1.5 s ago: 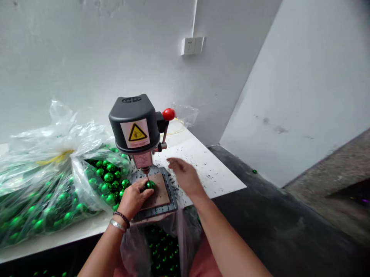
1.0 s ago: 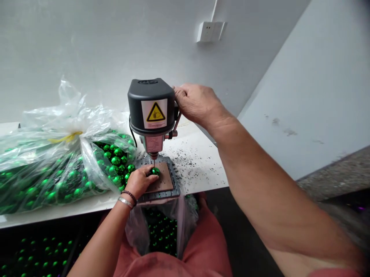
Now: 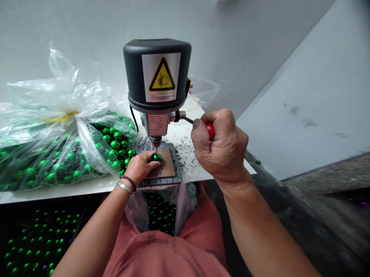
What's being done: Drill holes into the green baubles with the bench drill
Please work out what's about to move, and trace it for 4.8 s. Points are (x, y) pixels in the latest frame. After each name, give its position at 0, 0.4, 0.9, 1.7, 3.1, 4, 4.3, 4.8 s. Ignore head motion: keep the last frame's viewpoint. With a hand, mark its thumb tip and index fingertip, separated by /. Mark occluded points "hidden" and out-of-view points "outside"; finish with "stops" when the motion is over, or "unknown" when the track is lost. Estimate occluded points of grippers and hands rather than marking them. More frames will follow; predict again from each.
drill feed lever with red knob: (208, 131) (204, 139) (207, 128) (210, 91) (199, 61) (213, 119) (207, 135) (204, 143)
shiny green bauble: hidden hidden hidden (138, 190) (155, 156) (157, 158) stops
left hand: (159, 162)/(158, 153) (159, 162)/(158, 153) (159, 162)/(158, 153) (139, 166)/(148, 173) (158, 160)/(154, 153) (160, 163)/(157, 152) stops
right hand: (200, 123)/(199, 125) (197, 133)/(195, 132) (196, 124)/(197, 122) (204, 78)/(202, 94) (198, 50)/(204, 61) (207, 108)/(207, 115) (202, 126)/(201, 128) (195, 136)/(198, 134)

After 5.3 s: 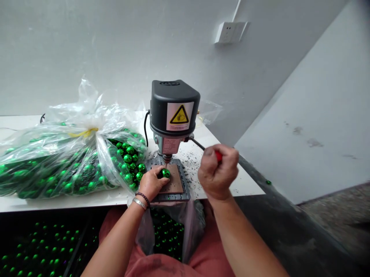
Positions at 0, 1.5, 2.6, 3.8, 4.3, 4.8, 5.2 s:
drill feed lever with red knob: (216, 156) (214, 108) (217, 109) (213, 100) (213, 101) (221, 147) (213, 163)
shiny green bauble: hidden (143, 161) (151, 175) (162, 171) (166, 172) stops
left hand: (167, 179)/(166, 167) (145, 162)/(144, 152) (152, 171)/(152, 166) (168, 175)/(163, 167) (169, 177)/(165, 168) stops
right hand: (205, 151)/(207, 149) (206, 96)/(208, 108) (210, 96)/(211, 110) (207, 87)/(211, 102) (207, 88)/(212, 102) (214, 140)/(212, 145) (203, 161)/(204, 160)

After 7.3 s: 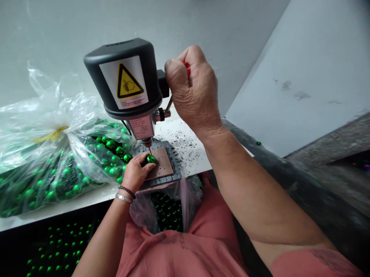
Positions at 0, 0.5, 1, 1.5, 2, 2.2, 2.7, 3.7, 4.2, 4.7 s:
drill feed lever with red knob: (186, 72) (185, 72) (187, 73) (191, 101) (191, 133) (191, 137) (187, 147) (180, 75) (185, 71) (185, 72)
left hand: (154, 164)/(151, 154) (152, 162)/(148, 153) (157, 163)/(155, 152) (157, 163)/(153, 152) (156, 163)/(154, 153) (156, 164)/(153, 153) (157, 164)/(153, 153) (125, 171)/(133, 157) (132, 166)/(137, 153) (132, 155)/(134, 147)
right hand: (171, 56)/(179, 75) (171, 58)/(180, 74) (171, 58)/(180, 76) (179, 93)/(183, 105) (181, 128)/(182, 131) (180, 134)/(181, 134) (179, 144)/(180, 142) (166, 58)/(171, 78) (168, 57)/(176, 77) (168, 56)/(176, 77)

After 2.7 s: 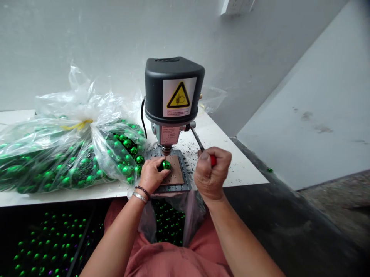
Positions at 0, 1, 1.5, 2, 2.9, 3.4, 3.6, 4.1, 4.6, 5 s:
drill feed lever with red knob: (212, 160) (222, 93) (228, 90) (229, 92) (219, 80) (225, 83) (235, 109) (222, 150) (214, 160) (231, 102)
shiny green bauble: hidden hidden (144, 158) (151, 157) (163, 164) (166, 163) (166, 165) (167, 165) (166, 165) (164, 172)
left hand: (169, 170)/(166, 159) (138, 170)/(146, 159) (145, 167)/(151, 155) (150, 157)/(152, 149) (167, 168)/(163, 159) (169, 169)/(165, 159) (169, 169)/(166, 159) (169, 169)/(167, 160) (168, 169)/(166, 161) (168, 177)/(167, 173)
right hand: (203, 155)/(204, 154) (212, 77)/(211, 95) (215, 76)/(217, 94) (217, 76)/(218, 95) (212, 64)/(220, 84) (215, 69)/(224, 87) (224, 96)/(228, 110) (212, 142)/(212, 145) (206, 155)/(207, 153) (223, 84)/(220, 103)

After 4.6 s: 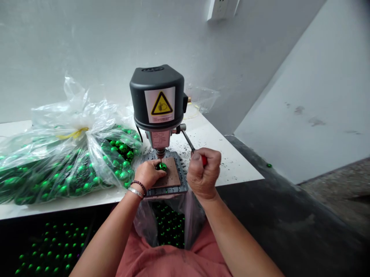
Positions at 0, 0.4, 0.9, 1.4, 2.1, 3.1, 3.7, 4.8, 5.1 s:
drill feed lever with red knob: (203, 160) (210, 105) (211, 106) (211, 101) (202, 83) (201, 84) (214, 124) (208, 100) (204, 93)
shiny green bauble: (162, 167) (160, 174) hidden hidden hidden hidden hidden hidden hidden
shiny green bauble: hidden hidden (147, 177) (154, 169) (158, 164) (162, 165) (163, 167) (161, 167) hidden
left hand: (164, 171)/(162, 163) (164, 179)/(163, 175) (140, 162)/(150, 169) (153, 165)/(156, 168) (165, 165)/(157, 162) (165, 170)/(160, 163) (166, 172)/(163, 163) (164, 171)/(160, 164) (162, 196)/(159, 184)
right hand: (195, 155)/(196, 153) (201, 89)/(201, 107) (199, 94)/(201, 108) (200, 91)/(203, 105) (192, 72)/(202, 88) (192, 69)/(200, 86) (207, 117)/(208, 127) (197, 87)/(197, 104) (194, 81)/(192, 97)

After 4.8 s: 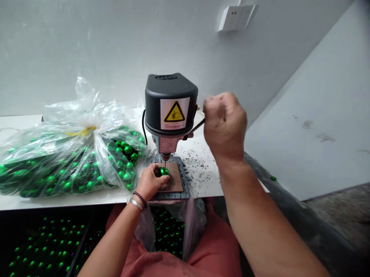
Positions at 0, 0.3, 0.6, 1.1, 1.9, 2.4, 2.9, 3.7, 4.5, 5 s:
drill feed lever with red knob: (220, 112) (215, 104) (215, 105) (215, 105) (220, 107) (220, 108) (223, 107) (214, 96) (216, 96) (225, 110)
shiny green bauble: hidden hidden hidden hidden hidden (141, 165) (147, 161) (160, 170) (166, 171) (165, 171)
shiny green bauble: hidden hidden hidden hidden hidden hidden (139, 172) (151, 183) hidden hidden
left hand: (167, 177)/(163, 169) (164, 202)/(161, 189) (136, 176)/(139, 174) (123, 188)/(130, 177) (126, 175)/(130, 169) (143, 170)/(140, 163) (148, 163)/(150, 159) (166, 170)/(161, 167) (168, 176)/(164, 168) (169, 177)/(166, 167)
right hand: (211, 98)/(209, 115) (206, 93)/(203, 107) (209, 90)/(205, 106) (209, 91)/(206, 107) (212, 92)/(212, 109) (213, 92)/(212, 109) (213, 92)/(214, 110) (205, 82)/(212, 100) (206, 81)/(214, 100) (214, 97)/(217, 112)

